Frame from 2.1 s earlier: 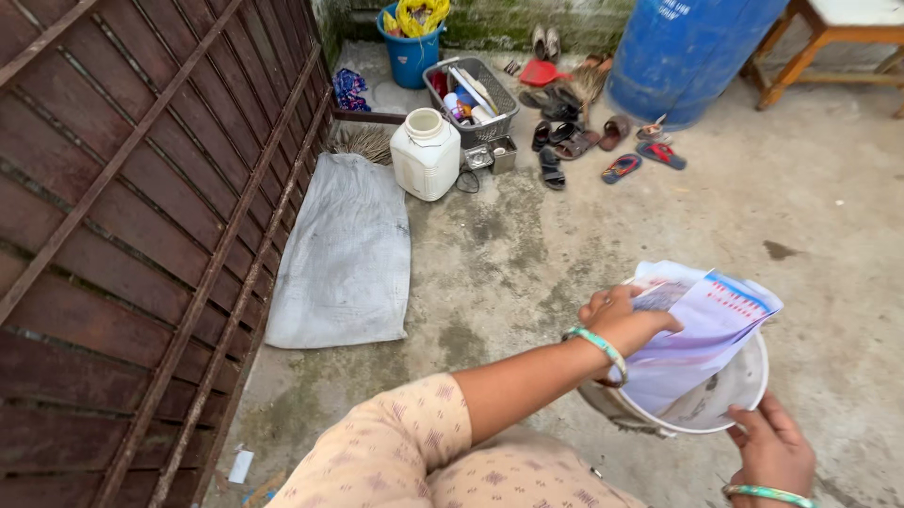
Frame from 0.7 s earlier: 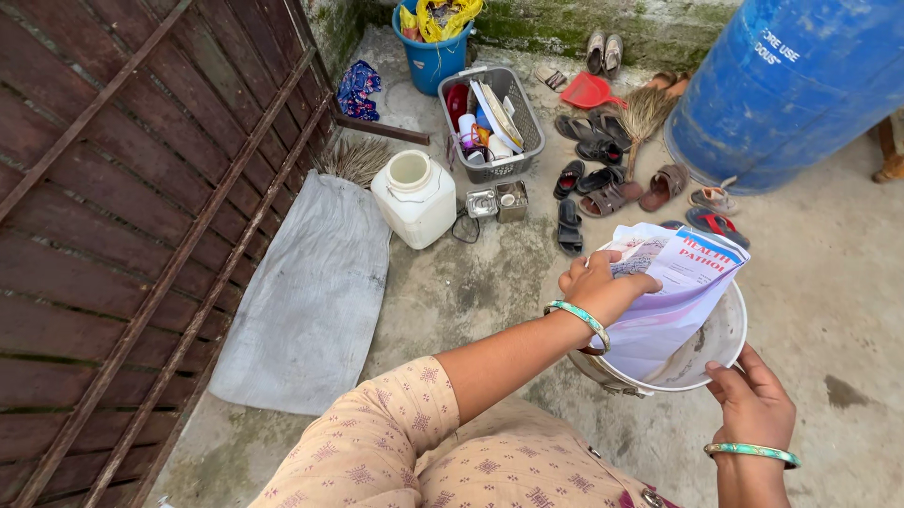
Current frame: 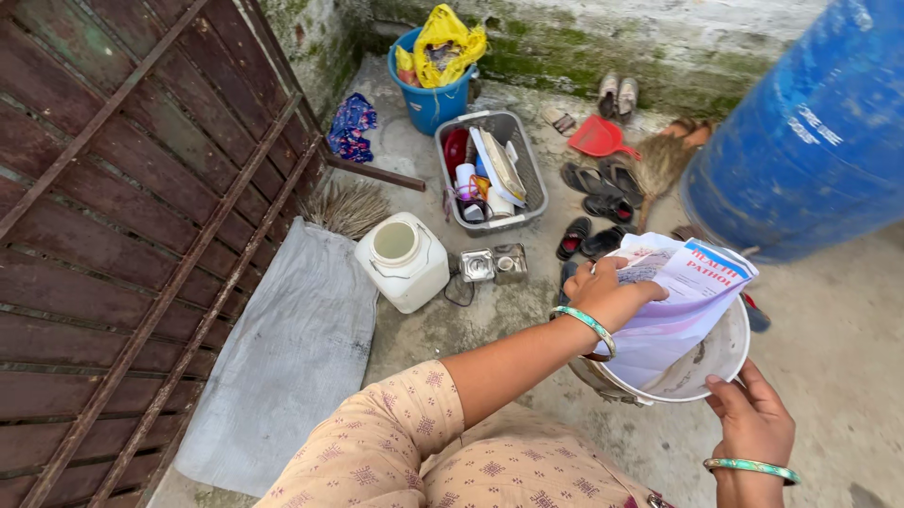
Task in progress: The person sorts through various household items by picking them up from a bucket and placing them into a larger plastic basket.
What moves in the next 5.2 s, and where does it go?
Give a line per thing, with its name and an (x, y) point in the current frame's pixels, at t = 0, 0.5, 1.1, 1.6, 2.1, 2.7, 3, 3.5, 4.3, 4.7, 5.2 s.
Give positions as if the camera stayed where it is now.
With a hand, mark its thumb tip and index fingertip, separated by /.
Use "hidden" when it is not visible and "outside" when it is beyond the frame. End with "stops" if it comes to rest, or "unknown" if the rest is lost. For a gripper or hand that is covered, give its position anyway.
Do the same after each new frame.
white plastic bucket: (667, 339) (686, 184) (650, 114) (612, 74) (601, 67) (605, 57) (620, 36) outside outside outside outside
bundle of printed papers: (678, 299) (682, 144) (642, 77) (606, 34) (594, 26) (599, 17) outside outside outside outside outside
left hand: (664, 296)/(617, 263) (675, 140)/(623, 135) (635, 73)/(588, 82) (590, 26)/(559, 46) (575, 18)/(550, 41) (583, 7)/(555, 32) outside/(567, 15) outside outside outside outside
right hand: (713, 379)/(731, 354) (729, 207)/(737, 183) (692, 128)/(694, 108) (652, 92)/(656, 74) (644, 78)/(647, 58) (646, 67)/(648, 50) (659, 48)/(660, 31) outside outside outside outside

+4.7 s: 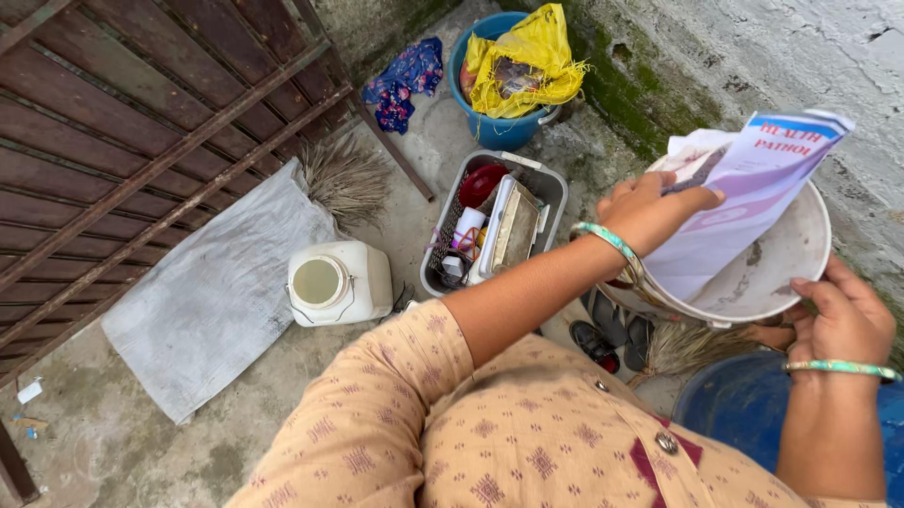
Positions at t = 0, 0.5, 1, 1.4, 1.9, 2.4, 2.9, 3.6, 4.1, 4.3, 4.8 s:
white plastic bucket: (729, 251) (694, 222) (692, 226) (709, 240) (707, 225) (735, 211) (782, 167) (687, 196) (675, 178) (688, 160) (700, 136)
bundle of printed papers: (740, 192) (710, 162) (709, 171) (726, 183) (729, 168) (760, 149) (787, 108) (671, 149) (662, 125) (676, 109) (689, 88)
left hand: (718, 201)/(666, 180) (685, 167)/(641, 156) (692, 177)/(651, 164) (708, 183)/(665, 170) (711, 167)/(670, 152) (746, 138)/(701, 136) (775, 114)/(712, 118) (678, 186)/(632, 185) (657, 154)/(615, 161) (669, 131)/(623, 145) (691, 109)/(633, 126)
right hand: (796, 285)/(807, 252) (763, 255)/(772, 227) (758, 267)/(768, 241) (773, 283)/(787, 258) (774, 268)/(785, 242) (810, 255)/(821, 231) (846, 194)/(848, 168) (753, 210)/(746, 187) (736, 188)/(729, 165) (747, 165)/(739, 142) (757, 140)/(748, 115)

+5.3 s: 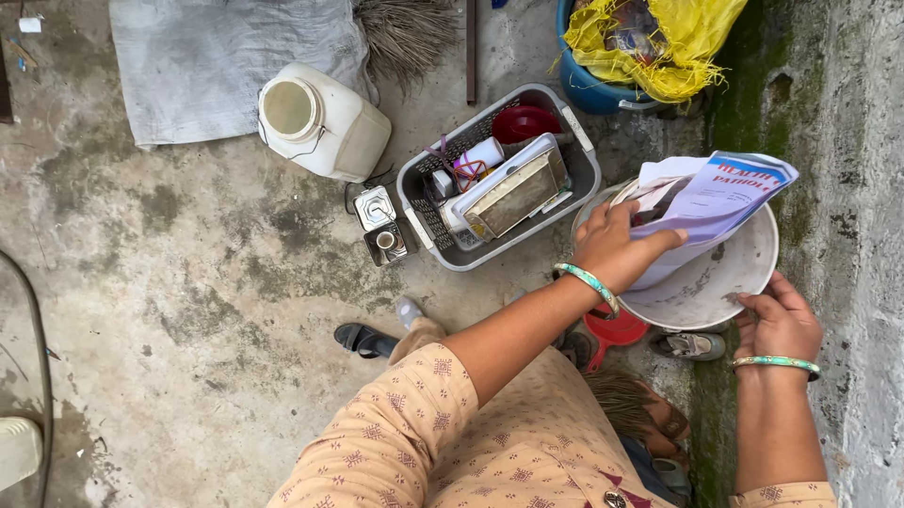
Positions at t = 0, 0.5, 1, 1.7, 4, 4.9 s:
white plastic bucket: (686, 257) (666, 286) (609, 294) (626, 252) (631, 245) (631, 245)
bundle of printed papers: (701, 205) (679, 236) (588, 241) (585, 221) (547, 229) (547, 229)
white plastic tray: (504, 174) (504, 174) (504, 174) (504, 174) (504, 174) (520, 208)
worn beige flat board: (518, 195) (518, 195) (518, 195) (518, 195) (518, 195) (520, 229)
left hand: (680, 240)/(628, 206) (648, 259)/(614, 229) (574, 272)/(560, 244) (599, 251)/(604, 233) (555, 230)/(567, 199) (525, 218)/(529, 195)
right hand: (746, 296)/(761, 266) (717, 330)/(735, 304) (640, 337)/(655, 316) (608, 298)/(610, 292) (589, 199)/(593, 186) (548, 202)/(538, 183)

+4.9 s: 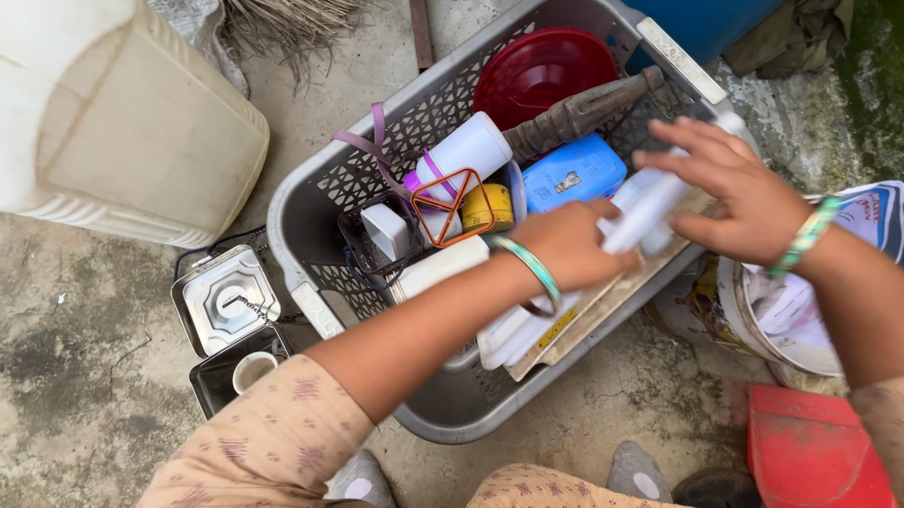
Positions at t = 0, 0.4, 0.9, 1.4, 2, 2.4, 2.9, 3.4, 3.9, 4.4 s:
white plastic tray: (610, 243) (614, 257) (601, 266) stops
worn beige flat board: (610, 299) (604, 310) (595, 320) stops
small yellow round container: (487, 209) (487, 209) (487, 209) (487, 209) (487, 209) (487, 209) (487, 209) (501, 213) (515, 218) (531, 168)
orange wire frame holder: (453, 206) (453, 206) (453, 206) (453, 206) (425, 179) (442, 203) (421, 193) (380, 224) stops
clear round plastic lid: (516, 193) (516, 193) (516, 193) (516, 193) (516, 193) (516, 193) (516, 193) (516, 193) (517, 193) (446, 216)
left hand: (632, 266)/(609, 215) (561, 218)/(560, 192) (504, 225)/(500, 180) (481, 311)/(497, 271) (470, 282)/(471, 232) (503, 244)/(509, 226) (487, 222)/(495, 177) (532, 233)/(516, 204) (511, 239)/(494, 205) (527, 173)/(515, 181)
right hand: (676, 220)/(643, 172) (692, 257)/(664, 217) (656, 229)/(648, 198) (616, 233)/(602, 220) (623, 228)/(605, 217) stops

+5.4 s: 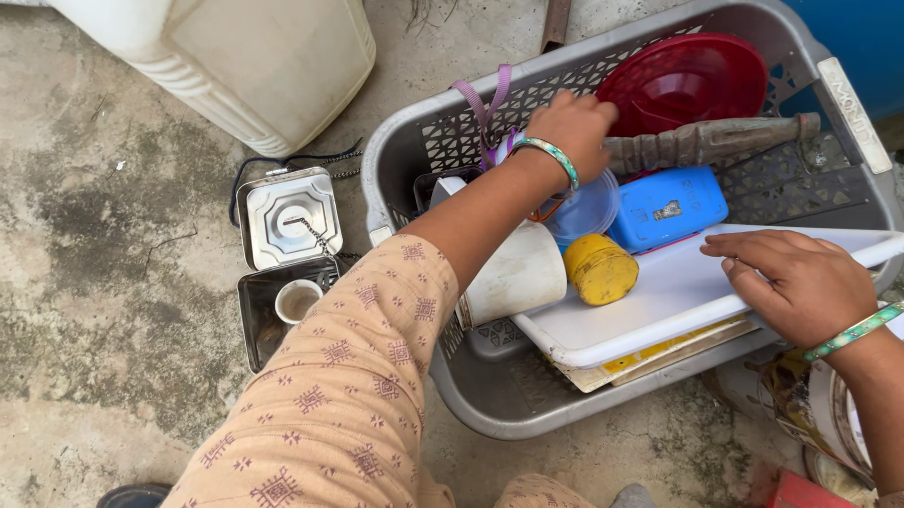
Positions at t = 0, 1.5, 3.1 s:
white plastic tray: (685, 294) (654, 302) (654, 302)
worn beige flat board: (661, 353) (642, 364) (642, 364)
white bottle with purple lid and strap: (520, 148) (589, 195) (574, 189)
left hand: (600, 158)/(606, 128) (583, 252)/(613, 184) (655, 327)/(621, 265)
right hand: (733, 264)/(713, 251) (687, 252)/(695, 231) (668, 253)/(663, 236)

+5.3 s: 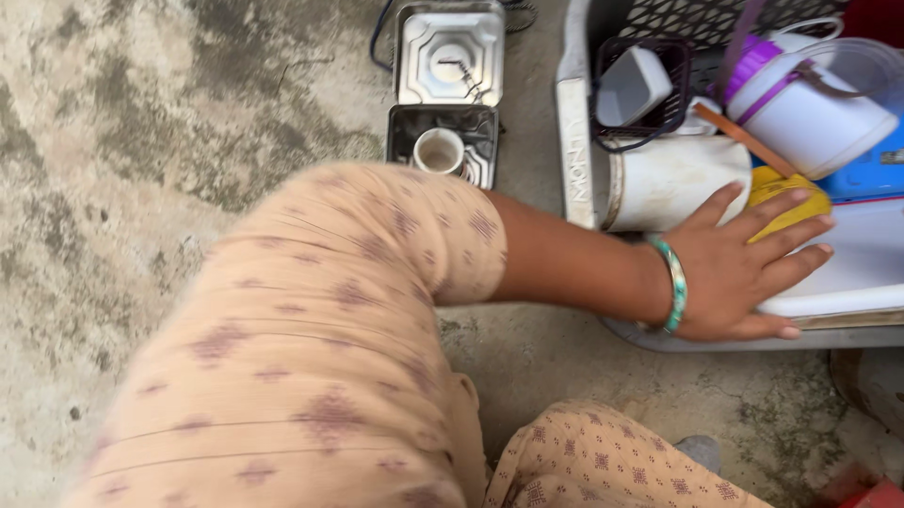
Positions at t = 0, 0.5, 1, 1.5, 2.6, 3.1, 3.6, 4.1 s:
left hand: (793, 328)/(823, 245) (624, 287)/(654, 207) (603, 279)/(619, 191) (555, 251)/(541, 159) (495, 198)/(491, 151) (467, 197)/(488, 153) (478, 191)/(503, 143) (476, 185)/(489, 140)

